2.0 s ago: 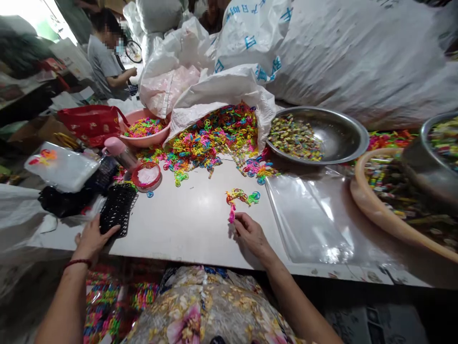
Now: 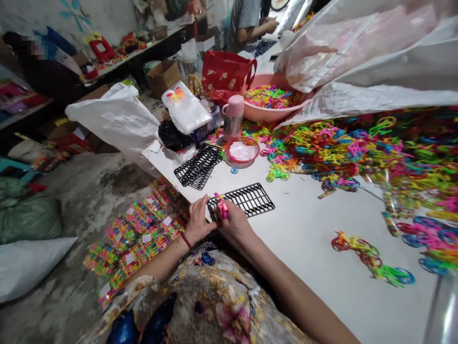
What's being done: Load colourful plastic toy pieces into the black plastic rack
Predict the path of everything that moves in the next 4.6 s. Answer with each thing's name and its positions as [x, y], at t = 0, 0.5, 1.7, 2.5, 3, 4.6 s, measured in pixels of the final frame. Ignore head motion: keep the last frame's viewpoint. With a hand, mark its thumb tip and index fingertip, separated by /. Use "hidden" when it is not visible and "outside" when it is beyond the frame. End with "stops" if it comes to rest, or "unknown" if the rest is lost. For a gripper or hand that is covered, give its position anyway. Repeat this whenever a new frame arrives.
pink toy bicycle: [221, 206] [210, 213] [245, 221] [289, 199] [311, 217] [236, 205]
black plastic rack: [242, 203] [241, 202] [240, 202] [247, 216] [258, 219] [269, 226]
left hand: [219, 220]/[209, 195] [215, 217]/[210, 199] [223, 221]/[215, 202] [239, 228]/[234, 228] [249, 214]/[243, 194] [230, 213]/[230, 191]
right hand: [217, 211]/[215, 209] [214, 218]/[208, 211] [243, 228]/[242, 213] [273, 204]/[267, 200] [284, 220]/[282, 216] [235, 210]/[231, 208]

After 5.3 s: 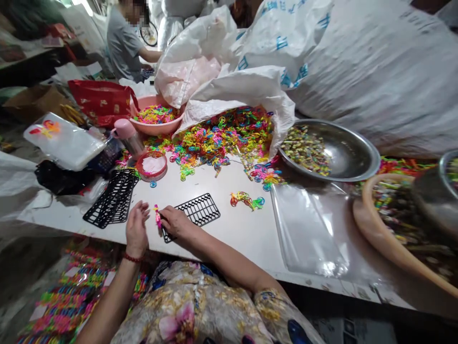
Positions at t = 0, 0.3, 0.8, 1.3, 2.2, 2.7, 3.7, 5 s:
pink toy bicycle: [157, 218] [125, 206] stops
black plastic rack: [191, 216] [189, 218] [175, 208] [160, 203] stops
yellow toy bicycle with red seat: [240, 199] [235, 198] [215, 187] [215, 187] [208, 195] [203, 201] [208, 224] [245, 211]
green toy bicycle with blue wheels: [257, 203] [260, 202] [222, 200] [222, 200] [222, 200] [222, 200] [222, 200] [213, 210]
left hand: [138, 211]/[143, 203] [152, 239]/[151, 232] [172, 225]/[176, 213] [175, 217]/[178, 207] unknown
right hand: [159, 221]/[157, 218] [233, 202]/[231, 196] [234, 187]/[232, 181] [247, 162]/[248, 158] [238, 211]/[240, 213] [225, 216]/[224, 214] [215, 224]/[212, 220] [245, 217]/[238, 219]

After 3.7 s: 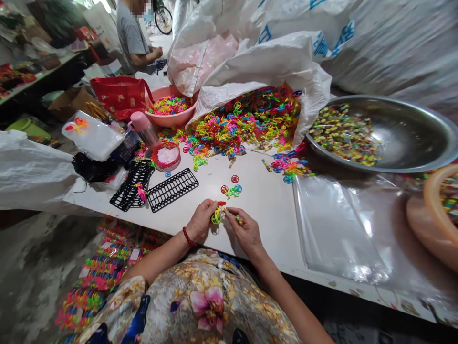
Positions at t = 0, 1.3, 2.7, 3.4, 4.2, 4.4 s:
yellow toy bicycle with red seat: [219, 213] [259, 202] stops
green toy bicycle with blue wheels: [234, 191] [226, 200] [219, 214] [224, 216] [230, 210] [230, 213]
lime green toy bicycle: [200, 162] [200, 162] [200, 162] [200, 162] [207, 185] [224, 198]
left hand: [220, 201]/[218, 209] [227, 199]/[230, 198] [221, 199]/[218, 204] [223, 197]/[223, 203] [218, 190]/[215, 179] [221, 204]/[223, 191]
right hand: [226, 214]/[224, 210] [259, 209]/[251, 210] [224, 213]/[224, 209] [230, 219]/[227, 213] [238, 212]/[238, 211] [234, 211]/[237, 209]

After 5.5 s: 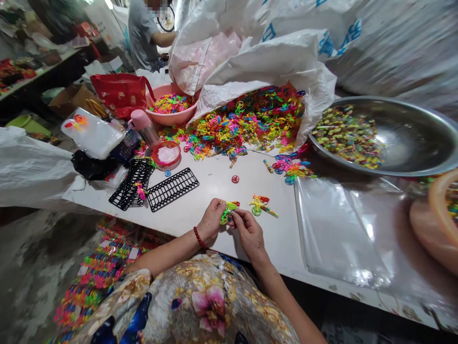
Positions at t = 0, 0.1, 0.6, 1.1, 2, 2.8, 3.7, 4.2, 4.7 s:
lime green toy bicycle: [228, 212] [228, 212] [230, 209] [238, 204] stops
orange toy bicycle: hidden hidden hidden [206, 151] [215, 176] [212, 194] [223, 207] [222, 210] [222, 217]
left hand: [228, 200]/[225, 206] [227, 200]/[224, 207] [224, 203]/[221, 209] [217, 161]/[217, 153] [212, 176]/[210, 167] [216, 184]/[213, 187] [222, 193]/[220, 196] [224, 196]/[222, 199] [218, 184]/[211, 181]
right hand: [233, 213]/[232, 212] [232, 214]/[230, 212] [225, 221]/[220, 220] [238, 179]/[234, 178] [238, 198]/[233, 191] [231, 204]/[228, 196] [229, 211]/[227, 208] [226, 216]/[221, 214] [231, 192]/[229, 190]

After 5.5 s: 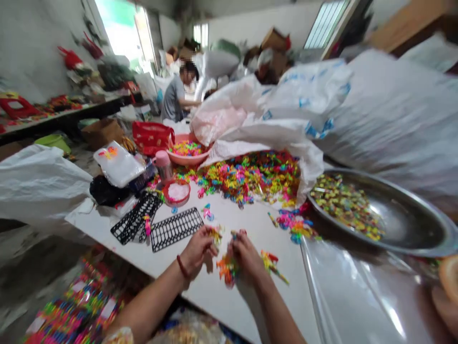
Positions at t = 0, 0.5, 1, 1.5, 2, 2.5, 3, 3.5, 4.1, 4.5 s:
yellow toy bicycle: [214, 239] [229, 249] [228, 250] [226, 256] [225, 261] [225, 256] [225, 256] hidden hidden hidden
pink and blue toy bicycle: [208, 212] [208, 212] [208, 212] [208, 212] [208, 212] [209, 210] [224, 223] [228, 241] [236, 251] [236, 253]
left hand: [219, 238]/[215, 234] [233, 251]/[227, 239] [229, 239]/[224, 245] [227, 238]/[223, 245] [227, 241]/[222, 250] [214, 210]/[212, 212] [223, 217]/[216, 217] [227, 225]/[223, 234] [235, 234]/[230, 243] [232, 238]/[231, 245]
right hand: [233, 236]/[229, 235] [232, 248]/[228, 251] [235, 254]/[229, 248] [233, 256]/[229, 248] [228, 263]/[223, 258] [248, 257]/[244, 249] [273, 221]/[271, 221] [242, 248]/[237, 242] [239, 253]/[233, 253] [238, 256]/[233, 257]

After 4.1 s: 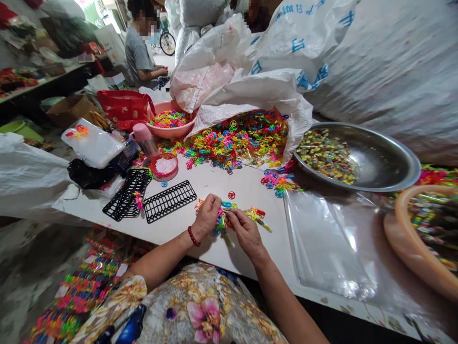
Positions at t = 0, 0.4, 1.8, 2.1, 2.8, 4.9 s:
pink and blue toy bicycle: [223, 211] [223, 213] [225, 227] [226, 226] stops
steel bowl of candy sticks: [356, 157] [356, 157] [356, 155] [359, 155] [367, 155] [318, 110]
left hand: [223, 197]/[219, 206] [221, 201]/[221, 207] [228, 208]/[228, 209] [227, 207]/[229, 209] [230, 198]/[231, 205] [255, 166]/[256, 163]
right hand: [227, 212]/[223, 214] [227, 216]/[222, 217] [344, 178]/[349, 171] unknown

